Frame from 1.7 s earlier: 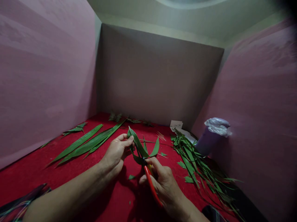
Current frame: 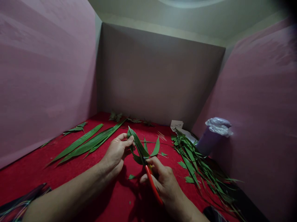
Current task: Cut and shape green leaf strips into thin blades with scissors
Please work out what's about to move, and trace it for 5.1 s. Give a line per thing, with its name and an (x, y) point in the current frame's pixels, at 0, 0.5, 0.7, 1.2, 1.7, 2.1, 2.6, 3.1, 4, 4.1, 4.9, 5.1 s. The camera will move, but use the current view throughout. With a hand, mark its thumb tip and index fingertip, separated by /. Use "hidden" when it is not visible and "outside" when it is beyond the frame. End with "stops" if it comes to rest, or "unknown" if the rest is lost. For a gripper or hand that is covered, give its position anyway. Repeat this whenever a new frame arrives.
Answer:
red-handled scissors: (148, 173) (149, 172) (150, 172) (148, 173) (149, 173) (150, 173) (149, 173) (149, 175) (156, 168) stops
right hand: (144, 175)/(144, 169) (142, 178)/(145, 168) (140, 179)/(146, 169) (142, 179)/(144, 170) (143, 173)/(145, 168) (144, 173)/(145, 169) (144, 174)/(146, 171) (141, 183)/(143, 171) (152, 171)/(150, 167) (152, 172)/(150, 167) (148, 173)/(150, 167) (147, 172)/(150, 167)

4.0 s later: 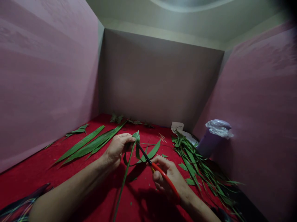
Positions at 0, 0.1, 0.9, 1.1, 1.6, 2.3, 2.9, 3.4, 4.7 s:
left hand: (136, 140)/(130, 144) (136, 139)/(130, 143) (136, 141)/(129, 144) (136, 141)/(129, 144) (136, 141)/(130, 144) (136, 139)/(131, 143) (138, 139)/(134, 141) (139, 140)/(136, 142) (139, 141)/(138, 142)
right hand: (153, 172)/(151, 169) (153, 173)/(151, 169) (149, 174)/(151, 169) (148, 173)/(151, 169) (150, 173)/(150, 171) (147, 173)/(151, 167) (146, 176)/(149, 169) (149, 172)/(149, 170) (147, 175)/(145, 171)

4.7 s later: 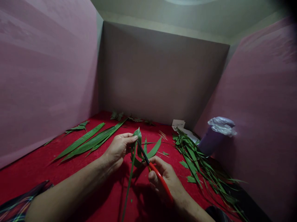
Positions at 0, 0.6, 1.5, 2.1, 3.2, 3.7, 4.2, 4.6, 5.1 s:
red-handled scissors: (154, 169) (153, 171) (150, 175) (152, 171) (150, 174) (151, 174) (153, 171) stops
green leaf with split strips and long stem: (138, 141) (138, 141) (129, 137) (134, 140) (136, 141) (137, 142) (137, 143) (137, 143) (139, 145)
left hand: (139, 138)/(138, 139) (139, 137)/(137, 139) (129, 129)/(126, 131) (134, 133)/(133, 135) (137, 136)/(135, 139) (137, 136)/(135, 139) (137, 136)/(135, 139) (136, 136)/(134, 139) (137, 134)/(133, 136)
right hand: (148, 173)/(146, 169) (147, 175)/(145, 170) (141, 181)/(143, 175) (144, 172)/(146, 166) (141, 175)/(145, 171) (141, 174)/(145, 169) (143, 172)/(145, 168) (142, 174)/(147, 166) (142, 174)/(148, 165)

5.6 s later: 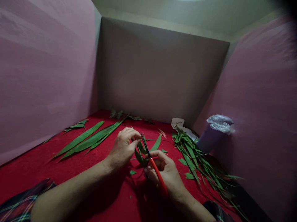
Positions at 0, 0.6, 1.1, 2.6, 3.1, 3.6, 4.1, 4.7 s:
red-handled scissors: (154, 165) (161, 153) (165, 154) (147, 167) stops
green leaf with split strips and long stem: (139, 153) (144, 160) (136, 135) (133, 135) stops
left hand: (140, 139)/(143, 141) (142, 161)/(145, 163) (140, 134)/(138, 135) (135, 129)/(131, 132) stops
right hand: (143, 168)/(148, 160) (153, 159)/(156, 152) (158, 149)/(160, 150) (141, 171)/(144, 166) (142, 170)/(145, 164) stops

